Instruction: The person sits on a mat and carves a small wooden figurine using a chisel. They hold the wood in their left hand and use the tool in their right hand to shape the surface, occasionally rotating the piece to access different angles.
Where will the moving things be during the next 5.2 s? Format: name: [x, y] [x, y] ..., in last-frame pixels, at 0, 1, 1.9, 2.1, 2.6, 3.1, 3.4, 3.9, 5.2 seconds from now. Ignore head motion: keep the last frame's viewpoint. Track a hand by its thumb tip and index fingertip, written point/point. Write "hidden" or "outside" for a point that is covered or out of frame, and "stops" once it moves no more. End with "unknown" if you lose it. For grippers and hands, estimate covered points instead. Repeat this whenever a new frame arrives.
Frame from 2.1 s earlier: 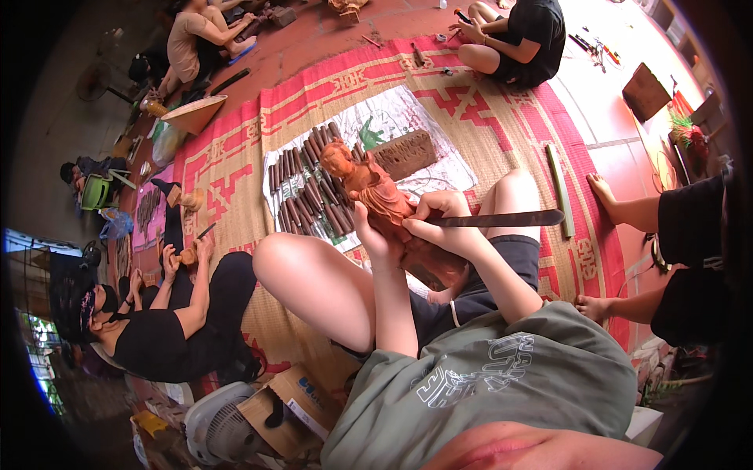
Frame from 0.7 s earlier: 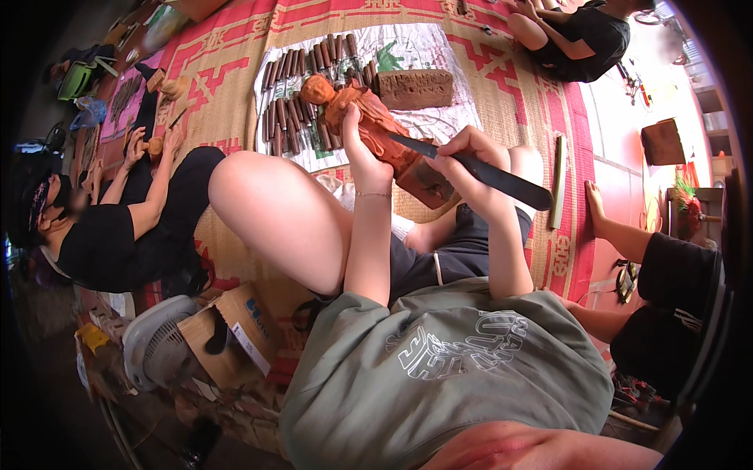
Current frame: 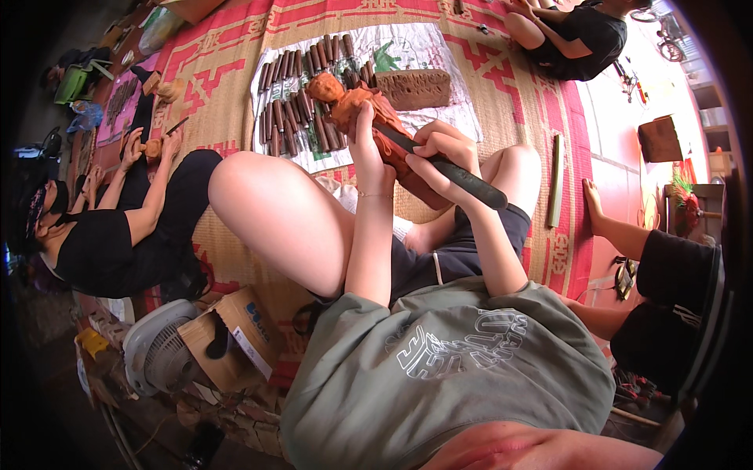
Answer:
carved wooden figurine: [384, 134] [385, 131] [395, 125] [392, 124] [397, 116] [391, 111] [390, 113] [395, 111] [407, 114]
long flat dark chisel: [447, 168] [486, 168] [490, 137] [487, 136] [500, 132] [485, 143] [474, 144] [493, 141] [501, 133]
left hand: [360, 106]/[371, 97] [370, 106]/[359, 97] [408, 132]/[381, 99] [406, 133]/[378, 101] [436, 131]/[400, 103] [427, 121]/[392, 102] [427, 119]/[393, 104] [431, 124]/[389, 97] [442, 128]/[408, 99]
right hand: [414, 157]/[428, 153] [456, 165]/[468, 163] [443, 124]/[469, 128] [434, 114]/[455, 118] [430, 101]/[450, 109] [416, 115]/[431, 120] [410, 115]/[423, 120] [423, 118]/[442, 124] [435, 107]/[446, 112]

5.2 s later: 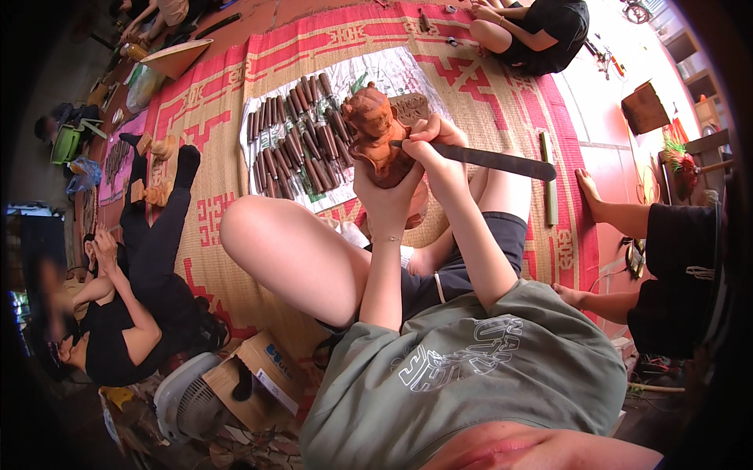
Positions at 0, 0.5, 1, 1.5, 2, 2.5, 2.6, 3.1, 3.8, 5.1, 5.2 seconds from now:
carved wooden figurine: [385, 153] [384, 153] [387, 154] [385, 153] [387, 154] [386, 164] [388, 164] [392, 164] stops
long flat dark chisel: [475, 156] [476, 160] [478, 158] [475, 154] [492, 150] [505, 165] [504, 165] [492, 161] [500, 153] stops
left hand: [420, 160]/[383, 137] [420, 161]/[384, 141] [425, 162]/[391, 142] [421, 161]/[391, 142] [412, 160]/[385, 138] [386, 171]/[372, 139] [391, 174]/[374, 139] [403, 173]/[384, 138] [406, 171]/[385, 140] [414, 177]/[389, 144] [416, 175]/[391, 145]
right hand: [409, 143]/[420, 146] [407, 144]/[420, 148] [409, 146]/[423, 149] [408, 142]/[421, 147] [429, 133]/[444, 132] [426, 166]/[446, 164] [424, 162]/[447, 165] [415, 136]/[433, 142] [425, 134]/[445, 137] [424, 138]/[448, 142] [426, 139]/[449, 143]

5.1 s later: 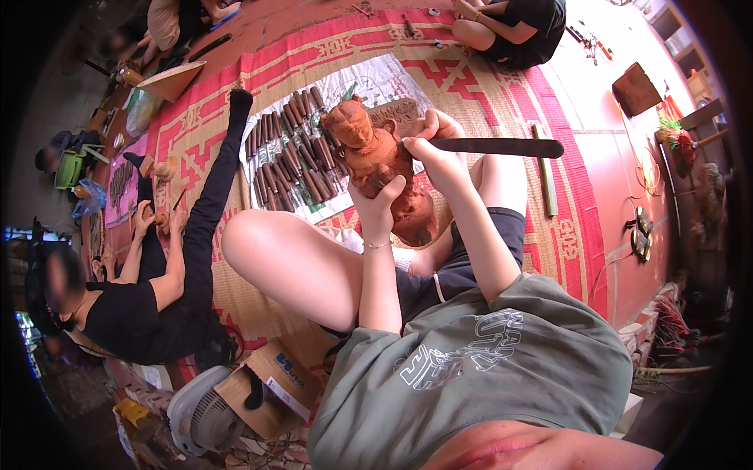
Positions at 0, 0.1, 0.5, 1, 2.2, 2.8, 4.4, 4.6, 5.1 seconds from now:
left hand: [400, 176]/[374, 148] [402, 175]/[377, 149] [402, 174]/[377, 148] [400, 176]/[371, 149] [395, 182]/[361, 151] [398, 187]/[361, 151] [392, 187]/[355, 152] [389, 188]/[359, 151] [395, 184]/[362, 148]
right hand: [405, 139]/[429, 140] [407, 139]/[431, 141] [408, 141]/[432, 144] [404, 142]/[429, 143] [407, 142]/[428, 147] [414, 142]/[437, 143] [404, 151]/[425, 156] [403, 151]/[426, 155] [404, 147]/[431, 151]

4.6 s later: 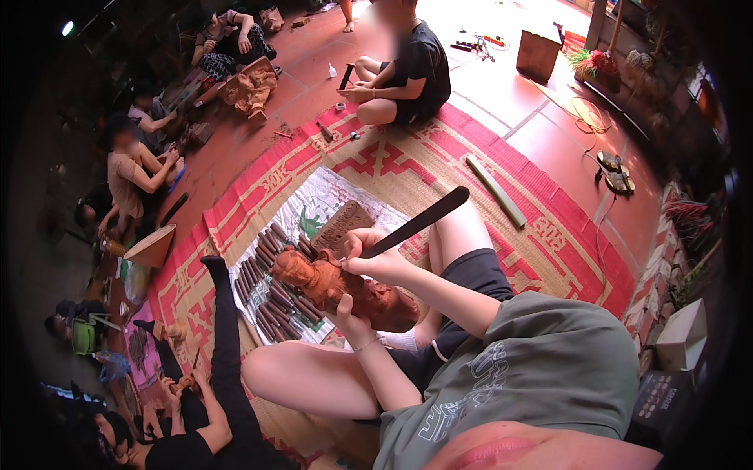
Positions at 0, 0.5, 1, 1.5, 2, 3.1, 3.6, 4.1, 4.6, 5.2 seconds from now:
carved wooden figurine: [335, 289] [340, 284] [348, 274] [350, 270] [350, 273] [360, 267] [357, 266] [356, 266] [359, 265] [353, 269]
left hand: [349, 295]/[318, 274] [351, 291]/[319, 271] [362, 283]/[328, 264] [368, 279]/[335, 259] [363, 279]/[330, 263] [380, 273]/[354, 255] [378, 271]/[352, 253] [378, 271]/[352, 252] [380, 270]/[356, 250] [375, 273]/[350, 253]
right hand: [343, 264]/[363, 258] [343, 260]/[365, 253] [349, 251]/[368, 245] [356, 246]/[372, 240] [353, 246]/[372, 240] [364, 239]/[382, 231] [359, 242]/[379, 234] [360, 237]/[379, 231] [363, 233]/[381, 228] [360, 245]/[374, 237]

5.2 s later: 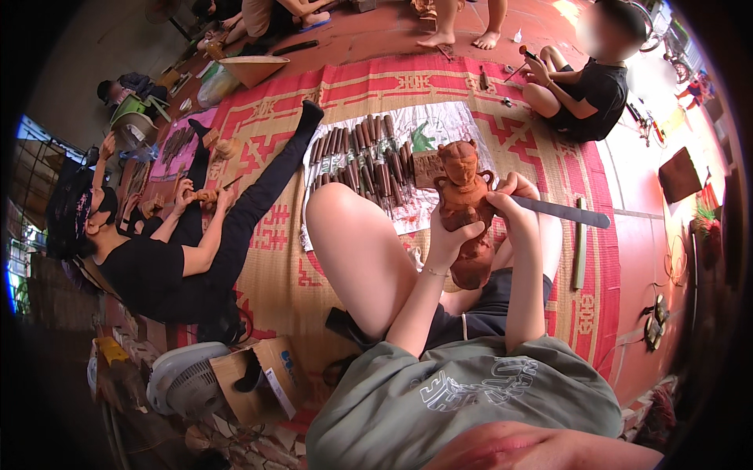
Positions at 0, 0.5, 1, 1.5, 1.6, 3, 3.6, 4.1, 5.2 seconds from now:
long flat dark chisel: [549, 209] [562, 220] [544, 218] [547, 225] [538, 218] [544, 219] [548, 216] [548, 224] [544, 225]
left hand: [482, 224]/[471, 191] [480, 223]/[470, 191] [464, 222]/[454, 185] [465, 219]/[455, 185] [468, 220]/[457, 188] [479, 220]/[469, 192] [483, 220]/[472, 192] [480, 221]/[469, 194] [467, 225]/[447, 186]
right hand: [492, 192]/[508, 197] [510, 199]/[515, 198] [490, 195]/[497, 197] [490, 195]/[499, 199] [487, 195]/[497, 199] [496, 191]/[508, 196] stops

